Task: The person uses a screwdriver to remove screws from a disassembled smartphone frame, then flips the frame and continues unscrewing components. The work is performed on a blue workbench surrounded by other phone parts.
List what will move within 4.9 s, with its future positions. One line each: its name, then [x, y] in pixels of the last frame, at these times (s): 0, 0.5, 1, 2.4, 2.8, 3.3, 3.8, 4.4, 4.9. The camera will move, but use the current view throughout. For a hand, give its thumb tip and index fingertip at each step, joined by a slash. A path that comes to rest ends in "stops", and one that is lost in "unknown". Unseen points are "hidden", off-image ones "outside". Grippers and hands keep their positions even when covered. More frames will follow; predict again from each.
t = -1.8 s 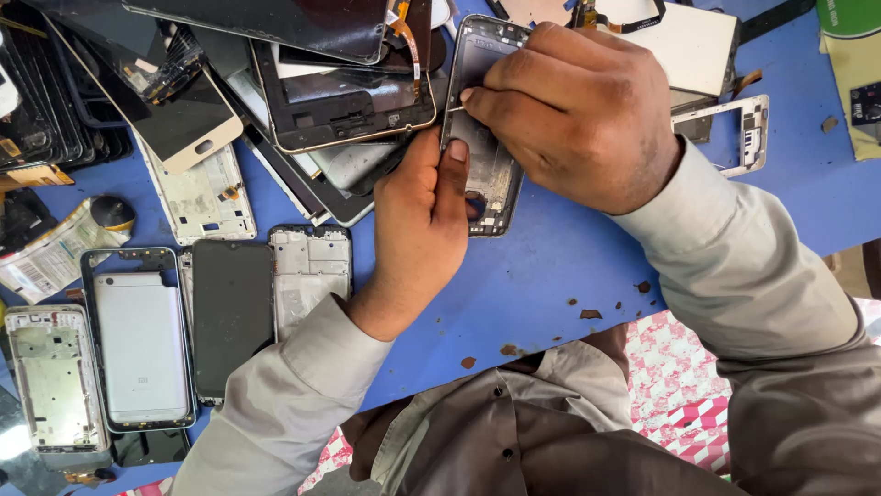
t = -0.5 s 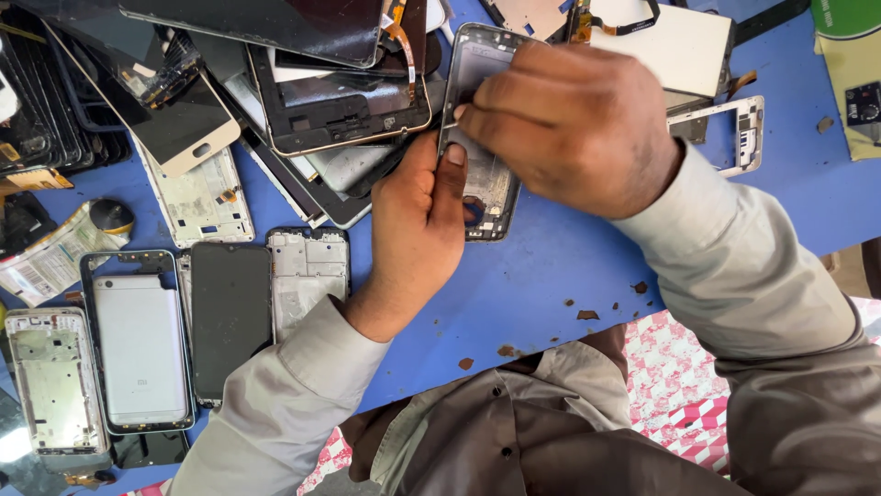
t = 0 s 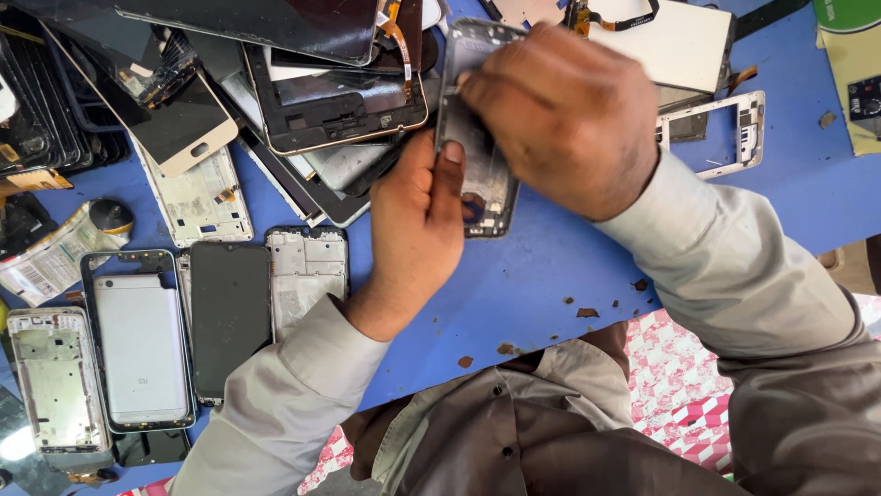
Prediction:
small precision screwdriver: [460, 92] [466, 77] [466, 72] [469, 79] [473, 75] [470, 73] [473, 75] [475, 69] [478, 67]
left hand: [458, 143]/[470, 136] [464, 144]/[470, 147] [464, 148]/[468, 147] [465, 148]/[469, 147] [466, 149]/[466, 154] [467, 149]/[471, 150] [468, 150]/[470, 156] [472, 152]/[471, 160] [471, 154]/[471, 170]
right hand: [495, 98]/[477, 90] [497, 81]/[485, 80] [497, 78]/[485, 79] [495, 86]/[487, 85] [499, 80]/[490, 78] [503, 82]/[486, 77] [497, 83]/[489, 82] [503, 78]/[498, 78] [501, 71]/[500, 72]

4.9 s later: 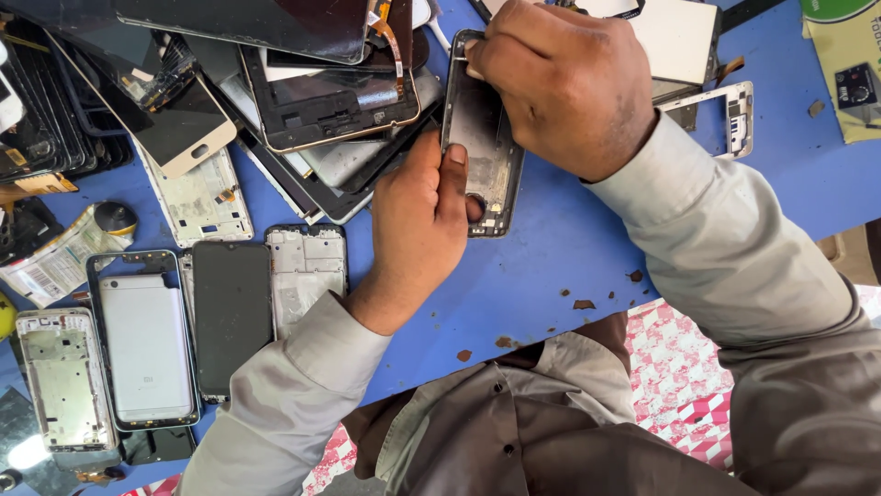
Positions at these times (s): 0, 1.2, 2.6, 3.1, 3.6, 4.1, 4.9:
small precision screwdriver: [468, 59] [466, 63] [466, 62] [464, 85] [468, 57] [471, 57] [467, 74]
right hand: [491, 63]/[489, 63] [494, 68]/[485, 67] [493, 68]/[490, 70] [500, 85]/[490, 89] [494, 63]/[494, 65] [514, 66]/[497, 71] [505, 77]/[496, 79]

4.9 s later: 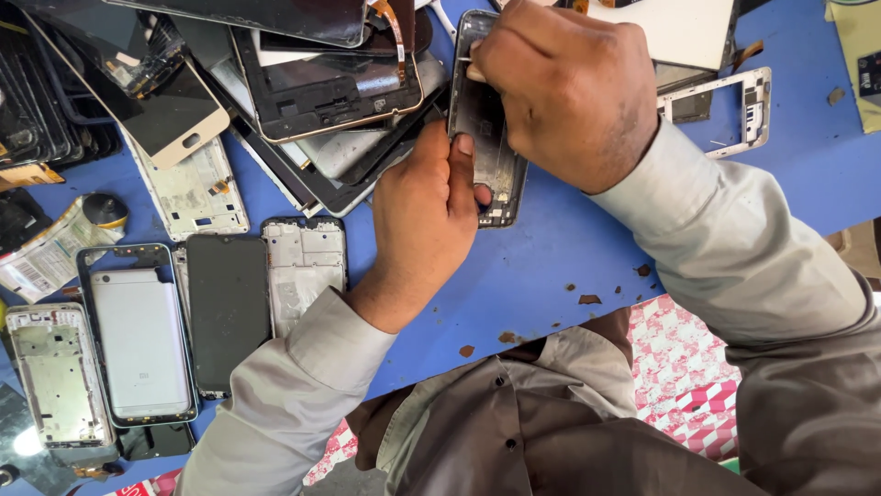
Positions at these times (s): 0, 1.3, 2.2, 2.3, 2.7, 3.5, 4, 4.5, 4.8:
dark gray phone back frame: [489, 121] [499, 123] [501, 123] [501, 123] [494, 131] [505, 123] [501, 126] [501, 139] [502, 134]
small precision screwdriver: [472, 59] [537, 48] [509, 50] [528, 27] [509, 104] [571, 74] [533, 107] [513, 122] [535, 108]
left hand: [472, 140]/[469, 155] [474, 141]/[471, 133] [477, 146]/[473, 139] [476, 146]/[471, 145] [471, 143]/[467, 153] [475, 149]/[471, 152] [477, 147]/[473, 147] [475, 149]/[472, 158] [478, 149]/[474, 158]
right hand: [511, 63]/[503, 66] [508, 45]/[500, 21] [518, 43]/[506, 35] [506, 56]/[505, 49] [485, 100]/[481, 86] [519, 40]/[539, 46] [500, 76]/[488, 70] [515, 81]/[489, 84] [535, 71]/[514, 72]

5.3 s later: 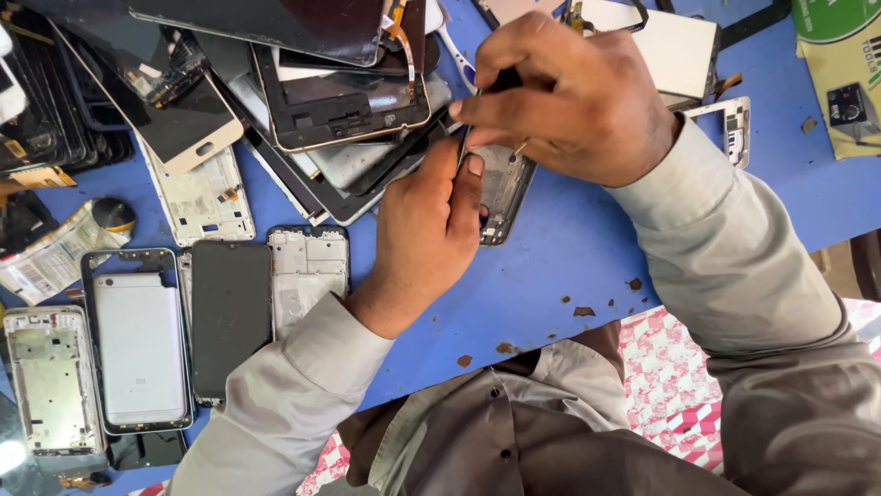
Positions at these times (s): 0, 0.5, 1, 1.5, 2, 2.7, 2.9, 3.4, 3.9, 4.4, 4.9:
dark gray phone back frame: [501, 156] [503, 142] [512, 138] [522, 142] [516, 143] [557, 180] [561, 178] [535, 151] [534, 157] [485, 133] [466, 140]
small precision screwdriver: [524, 145] [555, 121] [651, 16] [636, 31] [681, 36] [651, 23] [648, 23] [623, 19] [597, 19] [513, 98] [565, 20]
pink, white and blue toothbrush: [467, 72] [467, 72] [467, 72] [467, 72] [467, 72] [467, 72] [467, 72] [467, 72] [467, 72] [474, 77] [515, 8]
left hand: [480, 164]/[474, 170] [481, 160]/[473, 169] [484, 166]/[477, 163] [488, 176]/[499, 149] [482, 195]/[468, 171] [528, 250]/[536, 147] [539, 244]/[535, 144] [510, 218]/[509, 135] [525, 212]/[505, 138] [448, 221]/[466, 139] [432, 219]/[458, 132]
right hand: [475, 144]/[476, 113] [508, 69]/[520, 73] outside/[607, 25] outside/[592, 19] outside/[615, 6] outside/[599, 14] outside/[595, 11] outside/[601, 5] outside/[568, 8] [492, 134]/[525, 97] [557, 27]/[563, 32]

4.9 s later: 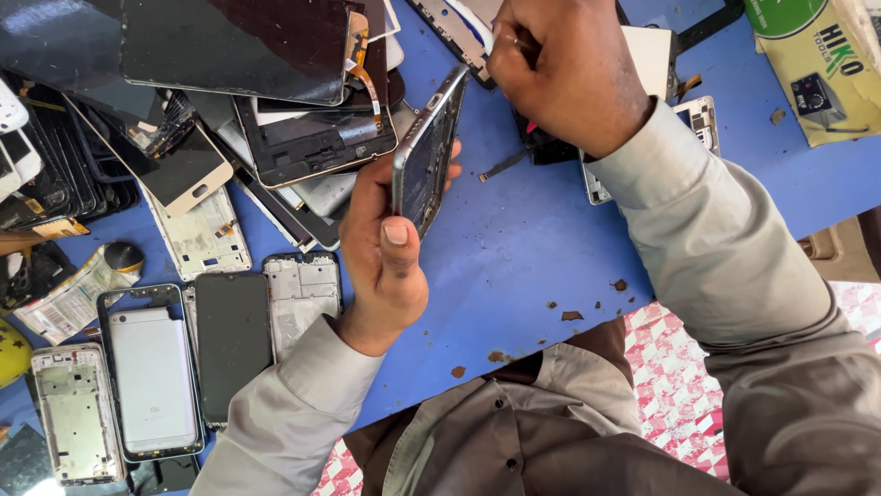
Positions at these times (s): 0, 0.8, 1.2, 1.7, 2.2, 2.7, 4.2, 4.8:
dark gray phone back frame: [428, 158] [424, 152] [415, 154] [421, 149] [435, 151] [443, 158] [473, 177] [474, 178]
small precision screwdriver: [520, 41] [504, 65] [494, 79] [516, 65] [525, 48] [521, 49] [542, 19] [542, 25]
pink, white and blue toothbrush: [480, 33] [478, 70] [470, 81] [482, 30] [493, 12] [499, 15] [484, 40] [484, 40]
left hand: [396, 234]/[426, 152] [391, 232]/[419, 151] [381, 230]/[414, 138] [383, 228]/[418, 143] [393, 224]/[428, 147] [389, 217]/[442, 158] [384, 190]/[463, 165] [380, 192]/[465, 171]
right hand: [514, 49]/[520, 53] [487, 55]/[517, 54] [468, 103]/[494, 63] [485, 56]/[507, 44] [495, 34]/[510, 18] [496, 35]/outside outside [505, 4]/outside

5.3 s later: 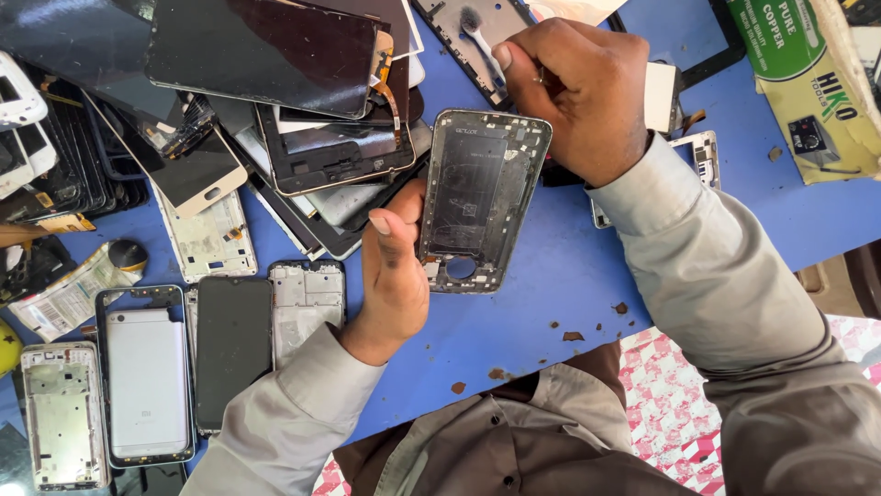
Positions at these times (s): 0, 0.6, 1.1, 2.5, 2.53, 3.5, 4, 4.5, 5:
dark gray phone back frame: [480, 200] [487, 201] [476, 180] [448, 131] [448, 131] [345, 155] [298, 166] [295, 167] [286, 172]
small precision screwdriver: [545, 80] [538, 90] [546, 97] hidden hidden [543, 66] [449, 156] [417, 191] [416, 189]
left hand: [375, 216]/[466, 186] [344, 219]/[476, 179] [342, 215]/[463, 168] [432, 201]/[455, 162] [433, 203]/[457, 164] [373, 215]/[387, 135] [329, 216]/[354, 128] [319, 203]/[374, 195] [331, 195]/[367, 163]
right hand: [505, 49]/[517, 65] [498, 61]/[512, 79] [501, 64]/[510, 71] [519, 85]/[513, 103] [514, 89]/[515, 104] [519, 65]/[507, 39] [476, 127]/[459, 123] [445, 196]/[427, 184] [448, 190]/[426, 182]

